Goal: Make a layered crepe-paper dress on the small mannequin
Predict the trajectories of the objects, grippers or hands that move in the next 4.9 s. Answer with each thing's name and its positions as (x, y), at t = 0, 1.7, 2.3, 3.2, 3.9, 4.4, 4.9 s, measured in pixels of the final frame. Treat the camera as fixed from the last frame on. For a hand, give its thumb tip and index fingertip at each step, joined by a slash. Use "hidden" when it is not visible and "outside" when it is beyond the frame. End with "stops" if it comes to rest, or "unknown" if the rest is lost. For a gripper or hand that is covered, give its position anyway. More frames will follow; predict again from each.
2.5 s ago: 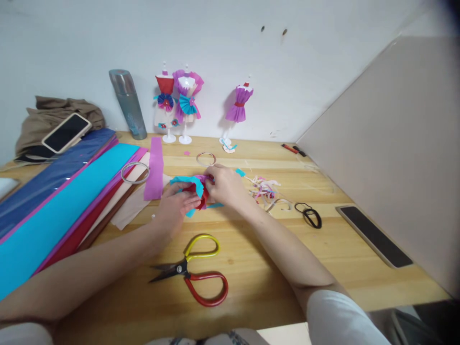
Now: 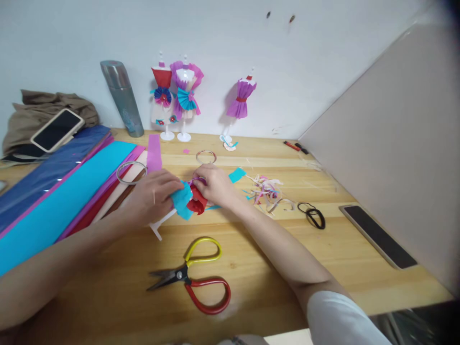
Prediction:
right hand: (196, 180)/(193, 183) (197, 178)/(192, 175) (200, 178)/(197, 178) (199, 179)/(197, 179) (206, 179)/(200, 181) (202, 179)/(201, 181) (200, 178)/(201, 181)

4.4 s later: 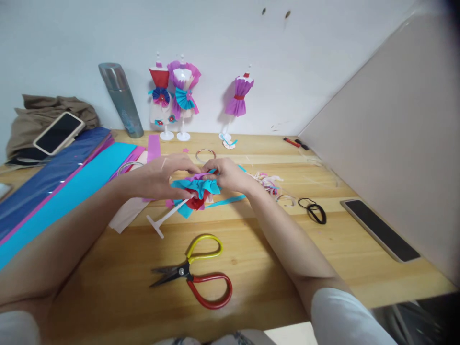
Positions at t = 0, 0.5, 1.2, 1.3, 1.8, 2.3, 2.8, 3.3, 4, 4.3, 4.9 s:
left hand: (193, 194)/(202, 179) (190, 188)/(196, 175) (188, 193)/(184, 194) (191, 192)/(187, 188) (188, 182)/(189, 183) (184, 179)/(182, 184) (180, 182)/(181, 186) (180, 186)/(182, 189) (180, 186)/(182, 188) (181, 187)/(182, 188) (186, 191)/(179, 192)
right hand: (202, 178)/(201, 179) (200, 176)/(201, 179) (201, 173)/(202, 178) (201, 173)/(203, 178) (203, 173)/(204, 177) (204, 175)/(204, 177) (209, 177)/(211, 178) (209, 175)/(209, 176) (215, 185)/(204, 183) (210, 190)/(199, 181) (211, 184)/(200, 178)

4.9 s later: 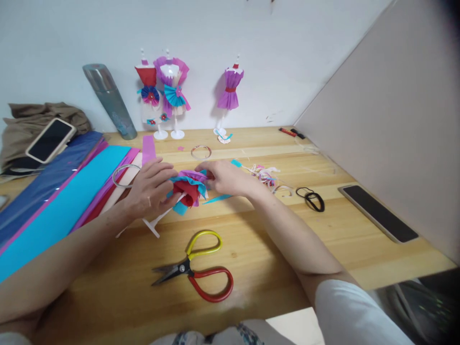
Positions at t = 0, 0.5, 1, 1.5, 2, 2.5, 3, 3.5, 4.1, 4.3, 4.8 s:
left hand: (182, 190)/(174, 191) (194, 180)/(189, 188) unknown
right hand: (207, 180)/(195, 176) (205, 179)/(196, 178) (205, 178)/(195, 176) (204, 178)/(195, 175) (203, 179)/(194, 177) (203, 179)/(193, 178) (202, 180)/(192, 177) (201, 180)/(193, 179) (184, 184)/(191, 185) (191, 184)/(189, 181) (200, 196)/(196, 200)

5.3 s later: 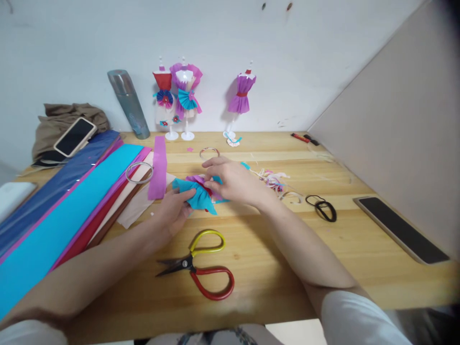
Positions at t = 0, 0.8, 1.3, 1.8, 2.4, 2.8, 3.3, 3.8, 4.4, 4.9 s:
left hand: (200, 188)/(194, 186) (194, 181)/(195, 185) (207, 201)/(204, 192) (206, 195)/(201, 189) (207, 197)/(203, 187) (207, 186)/(202, 186) (206, 184)/(202, 182) (207, 188)/(201, 182) (207, 190)/(202, 185) (208, 190)/(200, 188)
right hand: (205, 183)/(207, 189) (208, 184)/(209, 191) (205, 209)/(206, 189) (208, 189)/(205, 187) (217, 176)/(215, 179) (217, 177)/(217, 180) (219, 180)/(217, 182) (219, 186)/(215, 187) (228, 189)/(221, 196) unknown

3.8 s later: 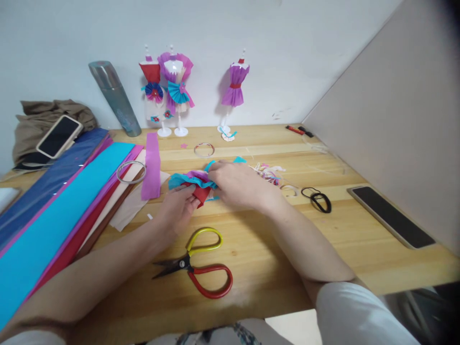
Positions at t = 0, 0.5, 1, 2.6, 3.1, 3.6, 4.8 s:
left hand: (201, 185)/(195, 179) (202, 188)/(196, 183) (202, 187)/(195, 186) (206, 192)/(195, 188) (205, 192)/(194, 189) (200, 198)/(192, 192) unknown
right hand: (214, 184)/(210, 184) (224, 186)/(216, 193) unknown

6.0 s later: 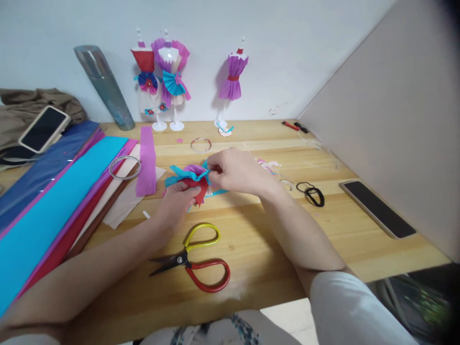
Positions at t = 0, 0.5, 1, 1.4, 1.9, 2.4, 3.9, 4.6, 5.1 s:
left hand: (204, 187)/(200, 190) (202, 182)/(195, 183) (200, 184)/(194, 184) (202, 184)/(194, 185) (204, 187)/(194, 187) (204, 186)/(197, 186) (198, 183)/(191, 182) (202, 185)/(197, 183) (200, 184)/(197, 184)
right hand: (213, 174)/(213, 180) (202, 180)/(201, 176) (207, 167)/(206, 168) (207, 168)/(206, 172) (206, 163)/(206, 166) (211, 173)/(208, 176) (211, 190)/(212, 191) (208, 199)/(208, 198) (209, 201)/(209, 199)

